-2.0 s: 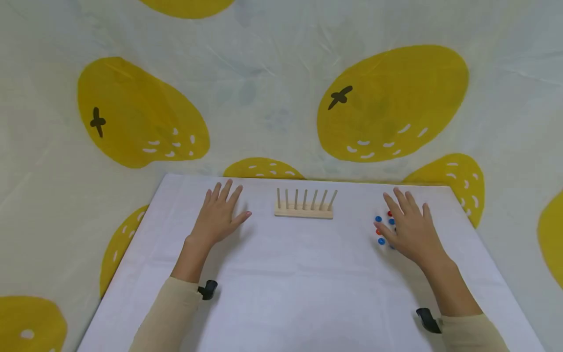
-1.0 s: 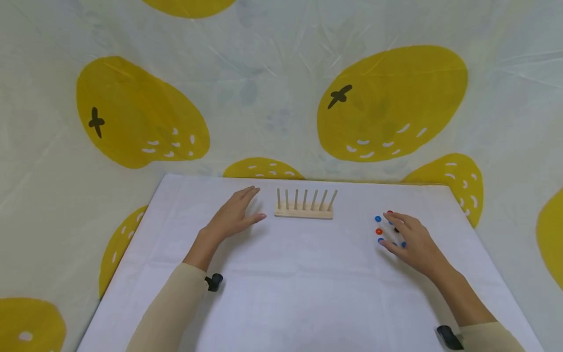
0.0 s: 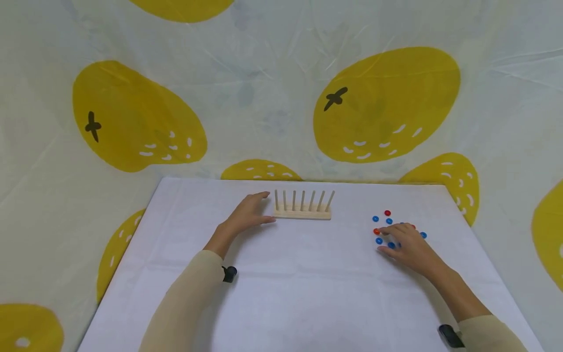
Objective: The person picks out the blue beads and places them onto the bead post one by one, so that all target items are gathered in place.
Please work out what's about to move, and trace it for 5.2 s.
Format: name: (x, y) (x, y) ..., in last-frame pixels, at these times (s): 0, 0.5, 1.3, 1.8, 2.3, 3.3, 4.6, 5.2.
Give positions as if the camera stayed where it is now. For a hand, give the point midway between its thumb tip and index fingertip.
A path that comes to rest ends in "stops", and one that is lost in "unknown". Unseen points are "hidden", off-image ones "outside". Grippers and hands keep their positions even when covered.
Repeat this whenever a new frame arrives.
blue bead: (379, 241) (379, 241) (379, 241) (378, 237) (363, 225) (320, 191) (276, 189) (276, 192)
right hand: (385, 242) (384, 244) (385, 243) (384, 240) (369, 228) (325, 193) (281, 191) (281, 194)

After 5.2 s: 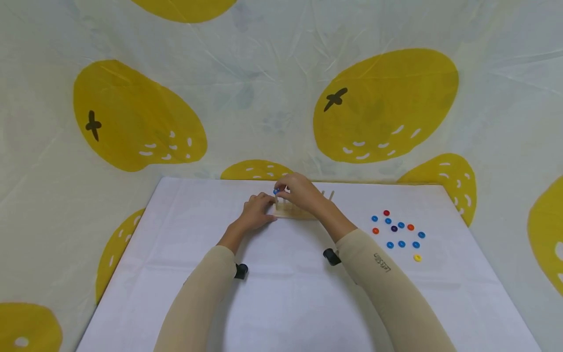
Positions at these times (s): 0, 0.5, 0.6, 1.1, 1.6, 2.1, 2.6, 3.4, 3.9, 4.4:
blue bead: (275, 192) (275, 193) (275, 193) (277, 208) stops
right hand: (281, 193) (282, 194) (283, 194) (287, 192) (318, 194) (360, 208) (384, 226) (396, 247) (398, 247) (392, 239)

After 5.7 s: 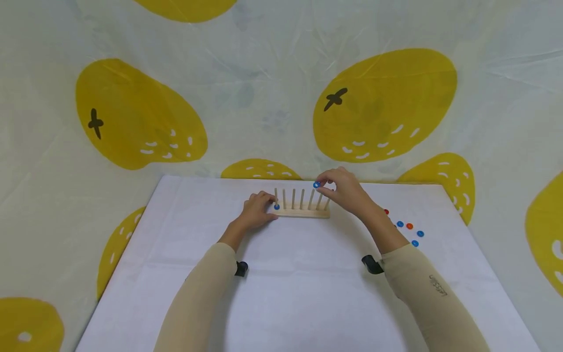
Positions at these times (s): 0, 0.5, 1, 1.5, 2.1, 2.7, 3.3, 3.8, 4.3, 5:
blue bead: (316, 185) (289, 184) (276, 186) (276, 190) (275, 191) (277, 205) stops
right hand: (322, 187) (296, 186) (282, 188) (281, 193) (283, 193) (288, 189) (330, 195) (371, 213) (400, 231) (407, 244)

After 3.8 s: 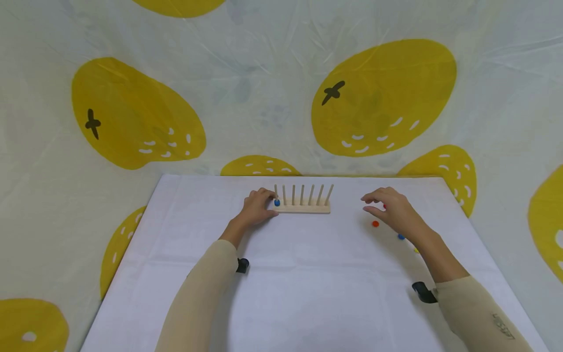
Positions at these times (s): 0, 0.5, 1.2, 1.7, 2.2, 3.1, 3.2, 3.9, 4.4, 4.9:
blue bead: (401, 237) (401, 237) (401, 237) (402, 235) (392, 220) (335, 185) (328, 183) (289, 180) (277, 181) (275, 184)
right hand: (371, 207) (401, 225) (408, 238) (407, 239) (399, 222) (341, 187) (333, 186) (294, 183) (281, 183) (280, 186)

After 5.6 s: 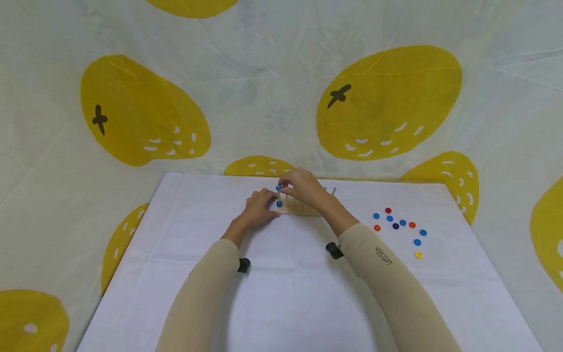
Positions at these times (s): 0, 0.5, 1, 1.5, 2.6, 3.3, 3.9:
blue bead: (279, 188) (279, 201) stops
right hand: (284, 189) (287, 189) (307, 192) (350, 206) (421, 235) (422, 246) (421, 242)

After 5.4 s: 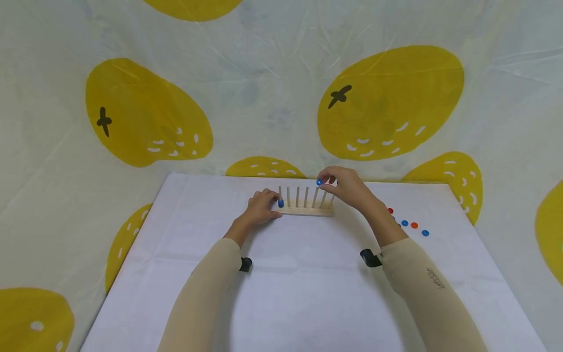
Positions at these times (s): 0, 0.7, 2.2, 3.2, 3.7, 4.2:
blue bead: (319, 182) (280, 183) (280, 189) (281, 200) stops
right hand: (325, 185) (286, 185) (286, 191) (312, 184) (355, 188) (395, 204)

